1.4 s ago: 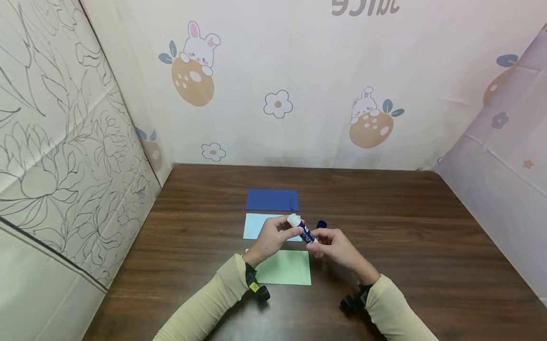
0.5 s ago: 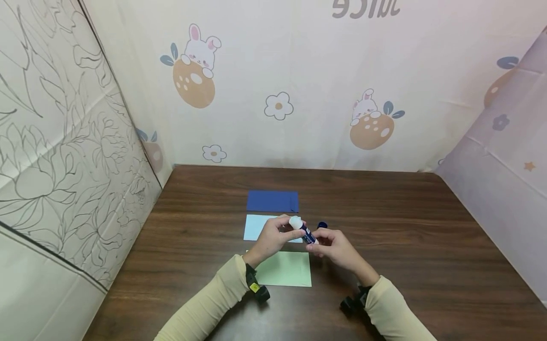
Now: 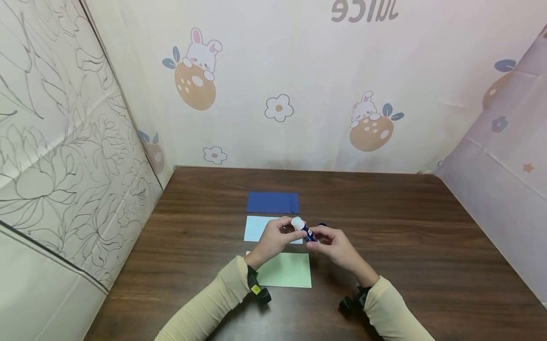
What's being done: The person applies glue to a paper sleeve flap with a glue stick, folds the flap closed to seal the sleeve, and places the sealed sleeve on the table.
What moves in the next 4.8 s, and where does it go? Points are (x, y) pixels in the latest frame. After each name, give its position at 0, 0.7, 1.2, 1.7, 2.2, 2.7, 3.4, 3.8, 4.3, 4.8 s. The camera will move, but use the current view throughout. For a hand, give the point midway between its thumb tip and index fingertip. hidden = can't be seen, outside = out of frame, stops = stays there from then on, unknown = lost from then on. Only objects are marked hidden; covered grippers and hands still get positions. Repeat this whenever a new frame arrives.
blue and white glue stick: (310, 237) (315, 235) (318, 231) (324, 227) (327, 225) stops
left hand: (314, 232) (318, 234) (319, 233) (317, 224) (321, 220) (327, 221) (335, 231) (333, 232) (334, 228) (330, 222)
right hand: (314, 240) (319, 237) (325, 234) (331, 229) (335, 227) stops

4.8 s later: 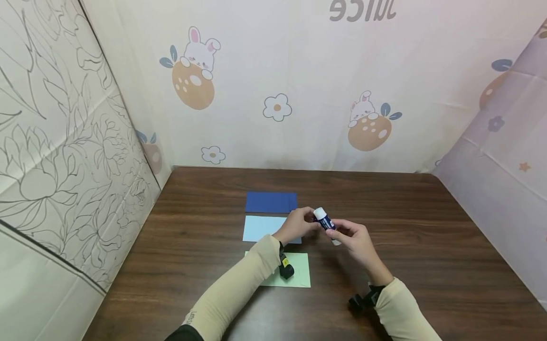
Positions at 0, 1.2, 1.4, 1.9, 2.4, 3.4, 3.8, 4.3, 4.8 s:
blue and white glue stick: (328, 226) (323, 227) (324, 227) (323, 228) (319, 233) (316, 237) (316, 238) (314, 239) (316, 235)
dark blue glue stick cap: (315, 219) (302, 218) (300, 218) (295, 219) (296, 221) (296, 222) stops
left hand: (329, 222) (315, 220) (310, 220) (307, 219) (307, 221) stops
right hand: (336, 228) (331, 229) (331, 230) (330, 231) (327, 236) (323, 240) stops

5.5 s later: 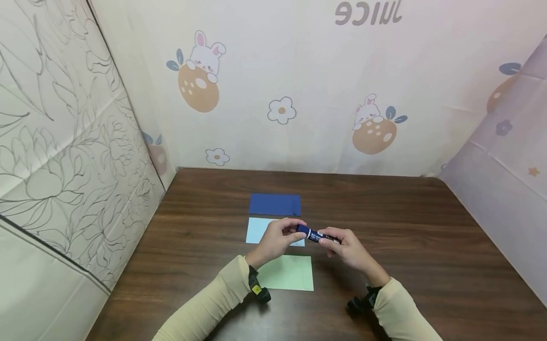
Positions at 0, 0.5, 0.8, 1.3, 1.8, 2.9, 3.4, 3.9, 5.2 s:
blue and white glue stick: (320, 238) (318, 241) (317, 242) (316, 243) (316, 242) (325, 236) (333, 232) (339, 231) (343, 234)
dark blue glue stick cap: (303, 230) (301, 232) (300, 233) (300, 233) (301, 233) (312, 228) (320, 224) (327, 224) (331, 225)
left hand: (314, 231) (313, 234) (313, 235) (313, 234) (314, 234) (309, 231) (304, 232) stops
right hand: (326, 240) (323, 244) (322, 245) (320, 244) (319, 244) (330, 238) (339, 233) (346, 232) (351, 234)

